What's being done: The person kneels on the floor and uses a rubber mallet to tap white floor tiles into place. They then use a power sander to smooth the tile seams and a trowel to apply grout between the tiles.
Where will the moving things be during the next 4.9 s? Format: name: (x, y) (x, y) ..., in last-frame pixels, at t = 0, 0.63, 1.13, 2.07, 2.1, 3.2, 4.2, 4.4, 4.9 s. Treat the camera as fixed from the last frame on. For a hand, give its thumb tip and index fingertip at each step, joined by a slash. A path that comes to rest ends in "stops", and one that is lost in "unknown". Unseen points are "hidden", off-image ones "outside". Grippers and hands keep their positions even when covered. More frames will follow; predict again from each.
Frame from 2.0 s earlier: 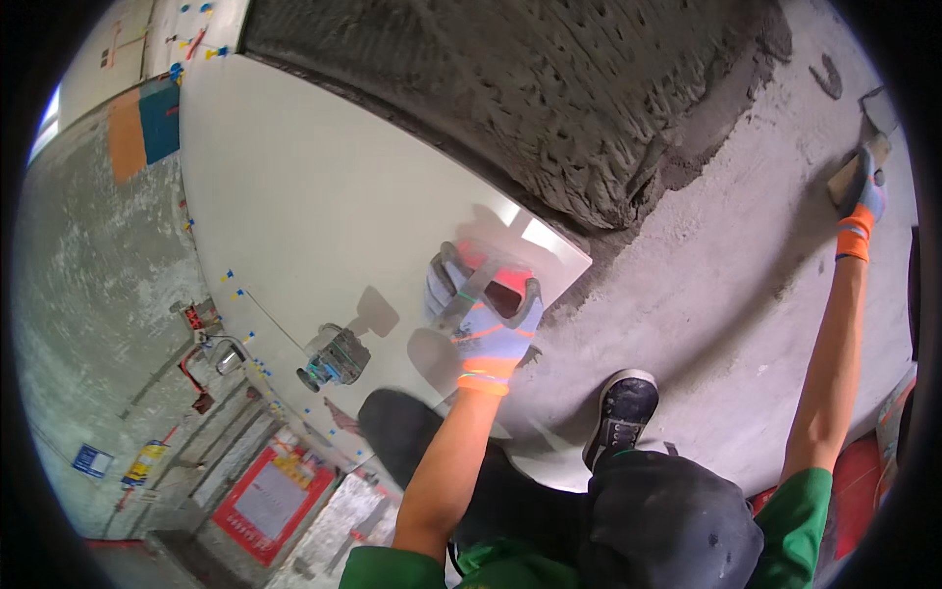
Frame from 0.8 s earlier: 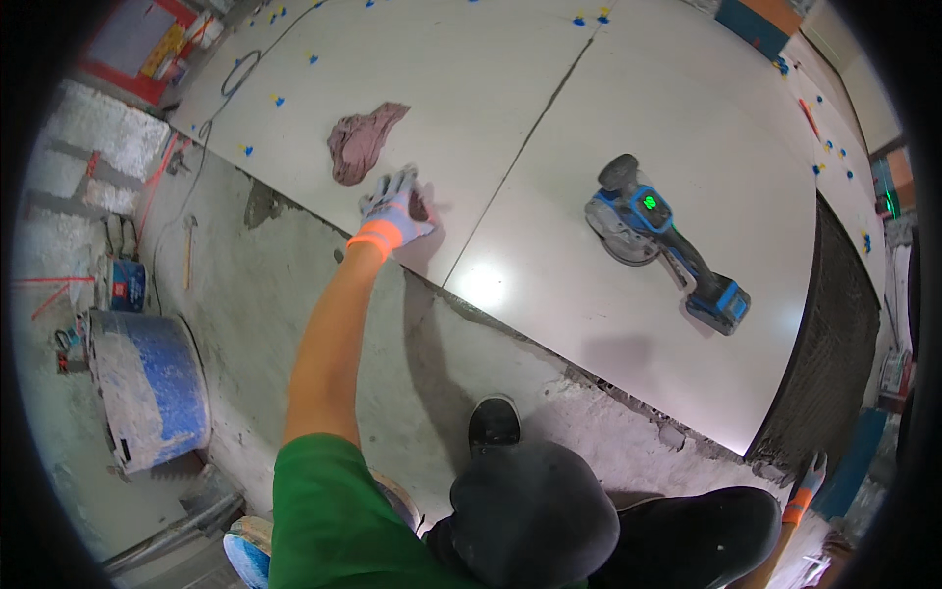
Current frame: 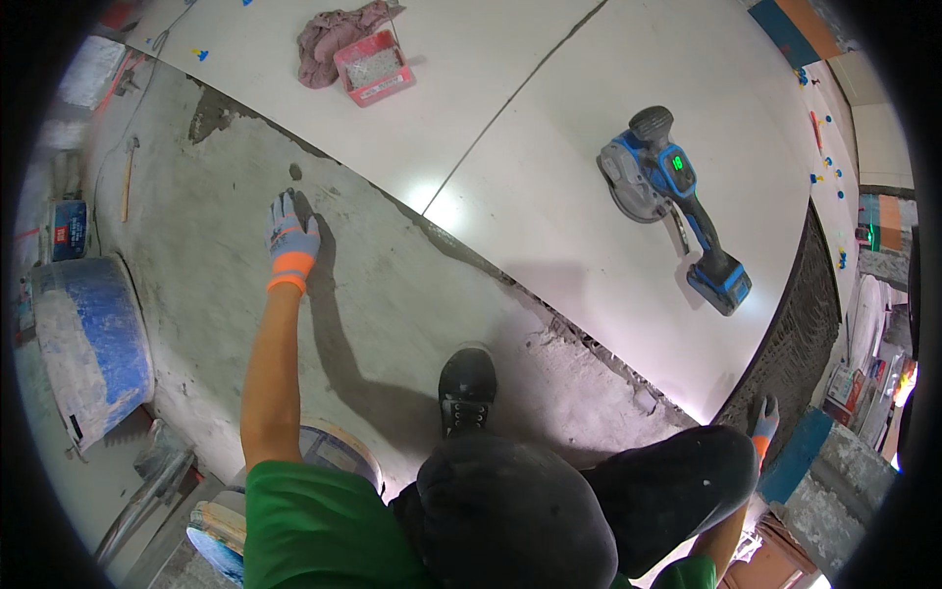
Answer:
red plastic box of tile spacers: (374, 69) (374, 69) (374, 69) (374, 69) (374, 69) hidden (358, 60) (356, 54) (352, 56)
small lump of gray mortar: (302, 206) (313, 244) (237, 272) (162, 444) (165, 437) hidden hidden hidden hidden
left hand: (309, 217)/(285, 192) (350, 226)/(321, 201) (363, 242)/(330, 221) (216, 314)/(217, 293) (210, 316)/(212, 296) (263, 306)/(259, 285) (421, 111)/(411, 76) (429, 92)/(422, 58) (476, 37)/(463, 13)
right hand: (762, 399)/(770, 394) (778, 370)/(780, 364) (788, 305)/(792, 295) (750, 221)/(746, 209) (748, 218)/(745, 206) (728, 202)/(729, 203) (616, 113)/(632, 102) (623, 96)/(633, 85) (645, 58)/(646, 46)

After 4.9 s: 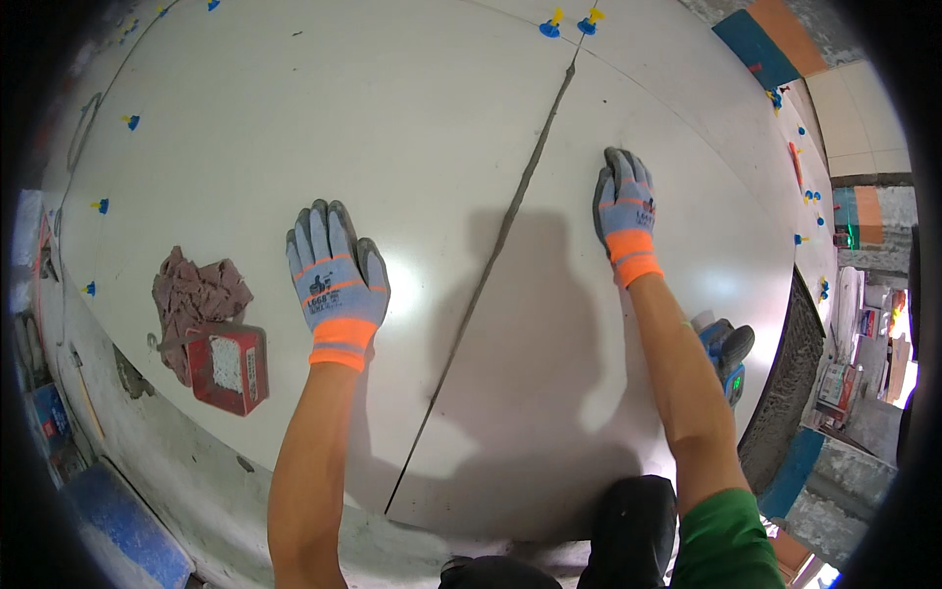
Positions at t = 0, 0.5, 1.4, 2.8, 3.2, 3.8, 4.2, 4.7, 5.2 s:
wooden-handled trowel: hidden hidden hidden (714, 552) (714, 552) (690, 542) (710, 541) (815, 537) (753, 524)
left hand: (363, 245)/(334, 206) (366, 251)/(338, 208) (379, 304)/(360, 265) outside/(408, 580) (439, 586)/(419, 571) (459, 569)/(438, 552) (444, 588)/(420, 572) outside outside
right hand: (612, 179)/(611, 155) (588, 73)/(585, 60) (527, 210)/(518, 190) (859, 504)/(865, 488) (704, 482)/(702, 477) (674, 536)/(668, 541) (682, 531)/(679, 533) (820, 520)/(820, 515) (725, 513)/(720, 513)

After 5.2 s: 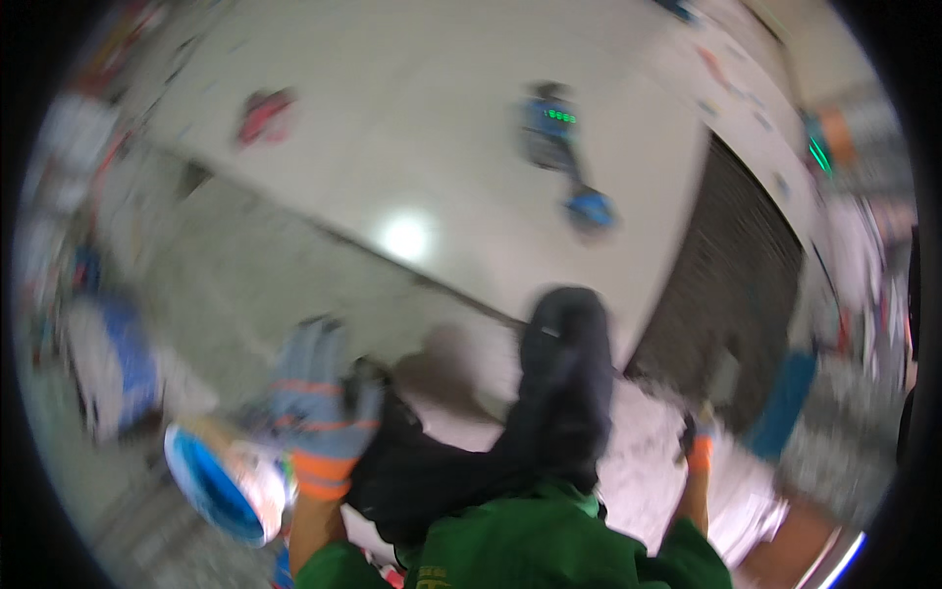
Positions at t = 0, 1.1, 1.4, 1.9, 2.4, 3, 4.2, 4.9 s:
wooden-handled trowel: (715, 395) hidden hidden hidden hidden hidden (46, 328) hidden

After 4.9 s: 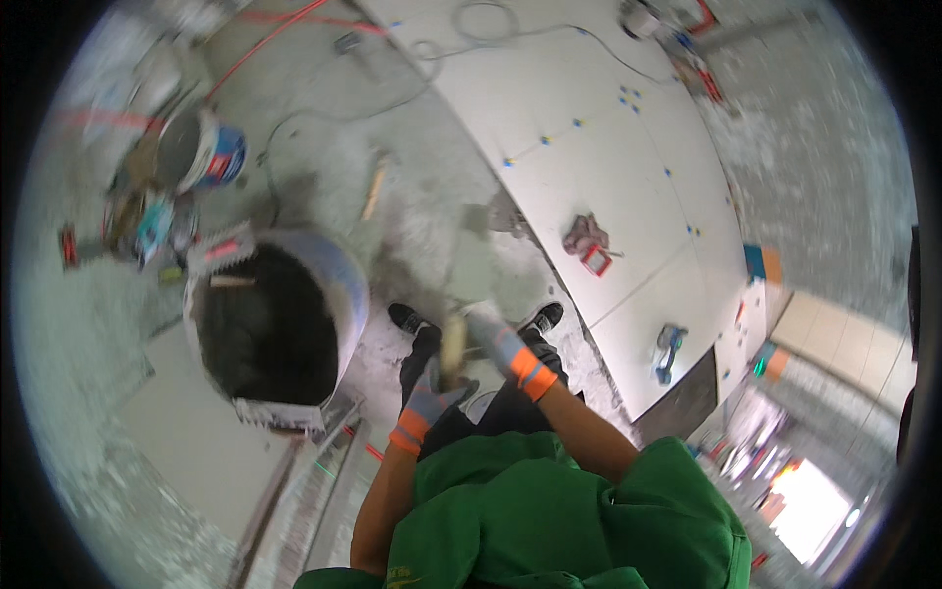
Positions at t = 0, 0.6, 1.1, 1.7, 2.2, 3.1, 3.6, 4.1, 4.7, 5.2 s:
red plastic box of tile spacers: (596, 261) (596, 261) (585, 261) (569, 217) (577, 213) stops
wooden-handled trowel: (467, 287) (642, 320) (613, 338) (637, 331) (633, 377) (533, 163) outside outside outside outside
left hand: (453, 384)/(443, 359) (620, 348)/(612, 334) (575, 255)/(564, 249) (558, 206)/(545, 203) (468, 306)/(451, 310) (309, 201)/(315, 210) (257, 99)/(263, 108) unknown
right hand: (477, 322)/(467, 319) (617, 333)/(613, 325) (600, 333)/(597, 332) (619, 329)/(618, 329) (613, 402)/(614, 406) (534, 188)/(542, 200) outside outside/(385, 4) outside outside

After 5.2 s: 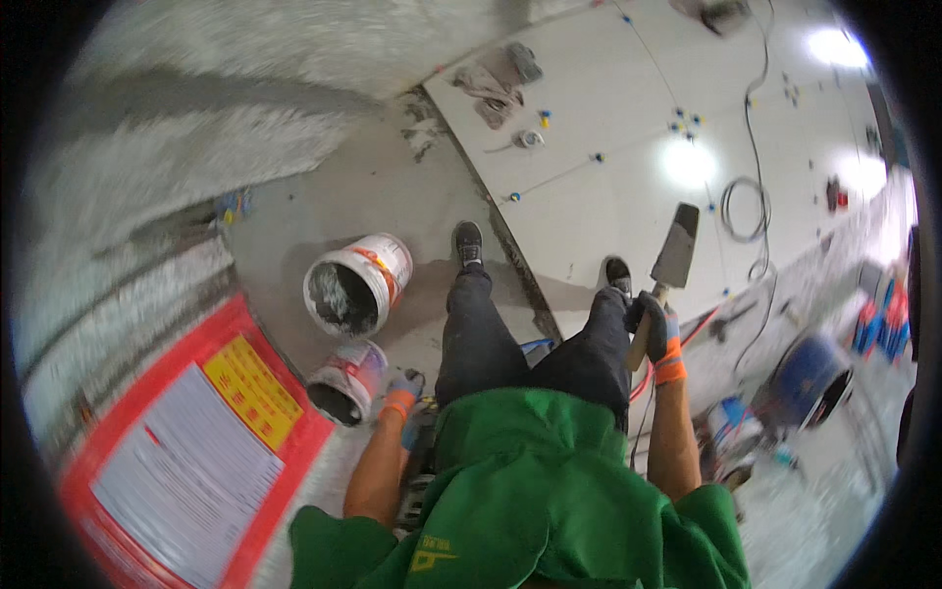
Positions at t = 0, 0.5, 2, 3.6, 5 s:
wooden-handled trowel: (670, 268) (519, 350) (506, 356) (554, 449) (735, 462)
dirty beige rag: (489, 93) (489, 93) (482, 113) (772, 367) (826, 420)
left hand: (422, 383)/(413, 376) (460, 223)/(464, 228) (457, 148)/(456, 137) (817, 333)/(808, 326) (825, 400)/(823, 396)
right hand: (644, 298)/(639, 303) (493, 365)/(489, 367) (462, 364)/(462, 367) (541, 440)/(532, 435) (739, 455)/(732, 453)

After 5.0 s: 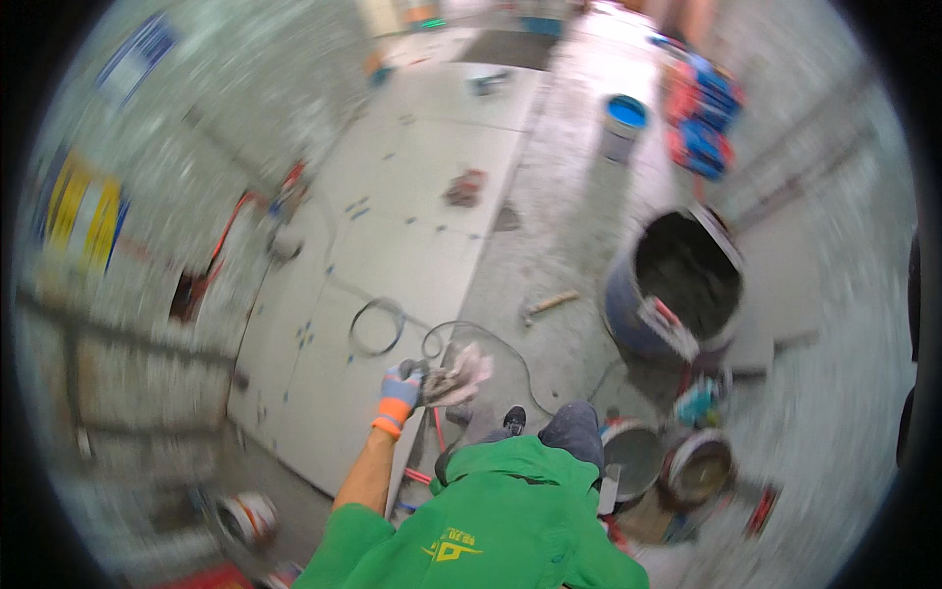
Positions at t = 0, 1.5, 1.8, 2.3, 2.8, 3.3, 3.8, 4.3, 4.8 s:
wooden-handled trowel: (609, 493) (610, 255) (601, 257) (595, 264) (595, 262) (595, 262) (595, 265) (597, 268) (608, 284)
dirty beige rag: (455, 377) (508, 429) (500, 412) (519, 430) (506, 421) (504, 424) (500, 424) (504, 419) (507, 407)
left hand: (421, 371)/(422, 369) (504, 428)/(497, 427) (494, 421)/(492, 427) (489, 429)/(496, 435) (499, 421)/(497, 419) (489, 424)/(494, 424) (492, 426)/(489, 421) (495, 420)/(488, 418) (480, 419)/(476, 418)
right hand: (596, 484)/(595, 488) (630, 278)/(632, 275) (626, 280)/(630, 278) (622, 286)/(624, 283) (622, 286)/(625, 284) (622, 285)/(624, 283) (622, 288)/(624, 286) (625, 293)/(625, 291) (627, 313)/(632, 314)

